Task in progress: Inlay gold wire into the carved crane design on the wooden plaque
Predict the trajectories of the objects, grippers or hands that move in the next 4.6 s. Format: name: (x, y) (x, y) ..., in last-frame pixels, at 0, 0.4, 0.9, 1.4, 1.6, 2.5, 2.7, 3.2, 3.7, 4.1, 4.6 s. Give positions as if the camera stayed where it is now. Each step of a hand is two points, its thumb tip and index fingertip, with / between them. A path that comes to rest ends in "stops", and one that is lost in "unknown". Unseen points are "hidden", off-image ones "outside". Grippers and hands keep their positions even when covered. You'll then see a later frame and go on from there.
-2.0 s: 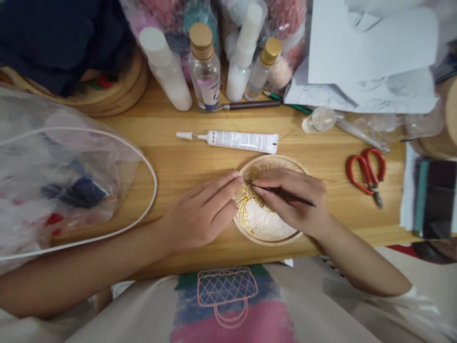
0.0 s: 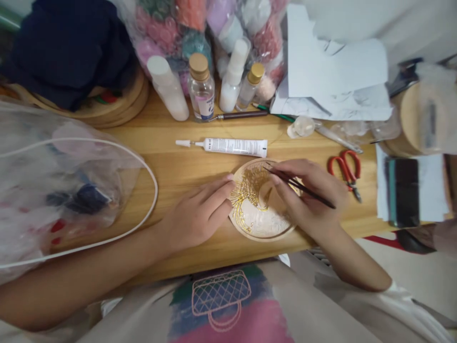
black tweezers: (300, 187) (281, 194) (267, 202) (266, 201) (266, 201) (272, 193) stops
right hand: (269, 182)/(267, 174) (254, 187)/(252, 183) (248, 196)/(241, 191) (248, 197)/(241, 192) (247, 196)/(242, 191) (248, 189)/(246, 187) stops

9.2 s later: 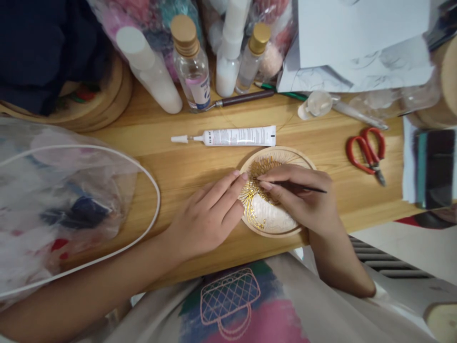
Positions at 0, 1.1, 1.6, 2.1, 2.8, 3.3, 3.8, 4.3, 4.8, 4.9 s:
black tweezers: (291, 186) (292, 184) (286, 186) (285, 186) (286, 188) (285, 188) (293, 185) (304, 178) stops
right hand: (262, 185)/(259, 185) (263, 184)/(261, 184) (258, 185)/(255, 184) (259, 185)/(254, 184) (258, 187)/(253, 186) (258, 187)/(254, 187) (264, 183)/(261, 186) (272, 175)/(272, 173) stops

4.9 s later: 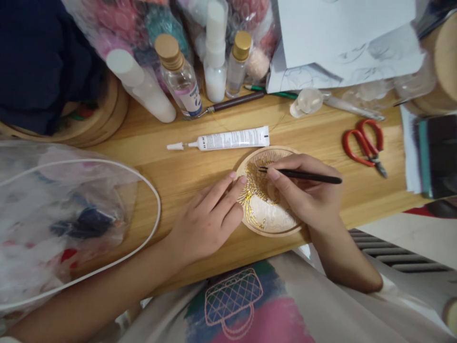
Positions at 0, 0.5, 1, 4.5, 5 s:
black tweezers: (301, 174) (300, 175) (298, 177) (329, 135) (327, 135)
left hand: (237, 208)/(234, 209) (233, 206)/(235, 204) (229, 204)/(232, 205) unknown
right hand: (269, 173)/(268, 172) (269, 173)/(268, 172) (267, 175)/(266, 174) (307, 144)/(302, 144) (303, 148)/(296, 145)

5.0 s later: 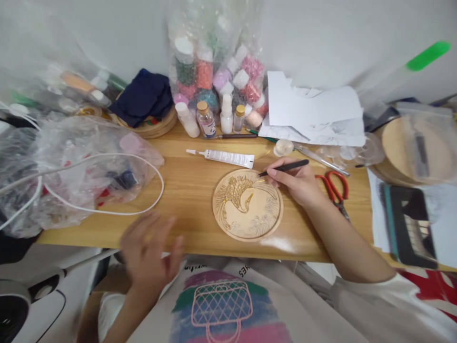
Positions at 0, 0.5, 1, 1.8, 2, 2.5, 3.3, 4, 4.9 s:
black tweezers: (284, 168) (283, 168) (283, 168) (264, 186) (251, 190) stops
left hand: (175, 238)/(173, 220) (230, 223)/(223, 186) (230, 218)/(225, 186) (224, 211)/(222, 185) (222, 209)/(223, 187) (223, 207)/(226, 187) (229, 211)/(227, 187) stops
right hand: (265, 170)/(267, 171) (265, 172)/(266, 172) (264, 172)/(266, 172) (244, 189)/(242, 180) (236, 192)/(231, 187) (236, 194)/(230, 191) stops

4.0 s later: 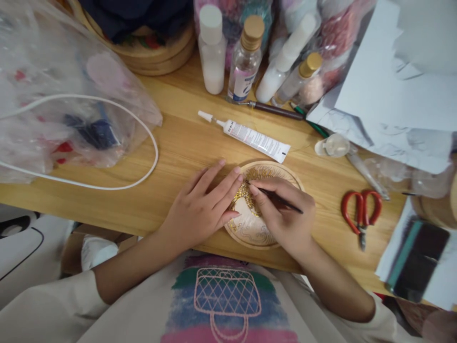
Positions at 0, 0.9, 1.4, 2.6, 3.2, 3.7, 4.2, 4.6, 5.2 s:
black tweezers: (275, 196) (274, 196) (274, 195) (289, 194) (277, 198) (276, 198) (277, 197) stops
left hand: (234, 206)/(242, 178) (237, 210)/(242, 178) (238, 213)/(242, 177) (245, 227)/(241, 178) (244, 224)/(242, 178) (244, 220)/(241, 178) (243, 220)/(241, 178) (243, 221)/(241, 178) (241, 217)/(242, 178)
right hand: (253, 191)/(248, 189) (253, 191)/(248, 188) (254, 190)/(248, 188) (262, 188)/(260, 183) (254, 192)/(250, 190) (254, 193)/(249, 191) (255, 192)/(251, 189) stops

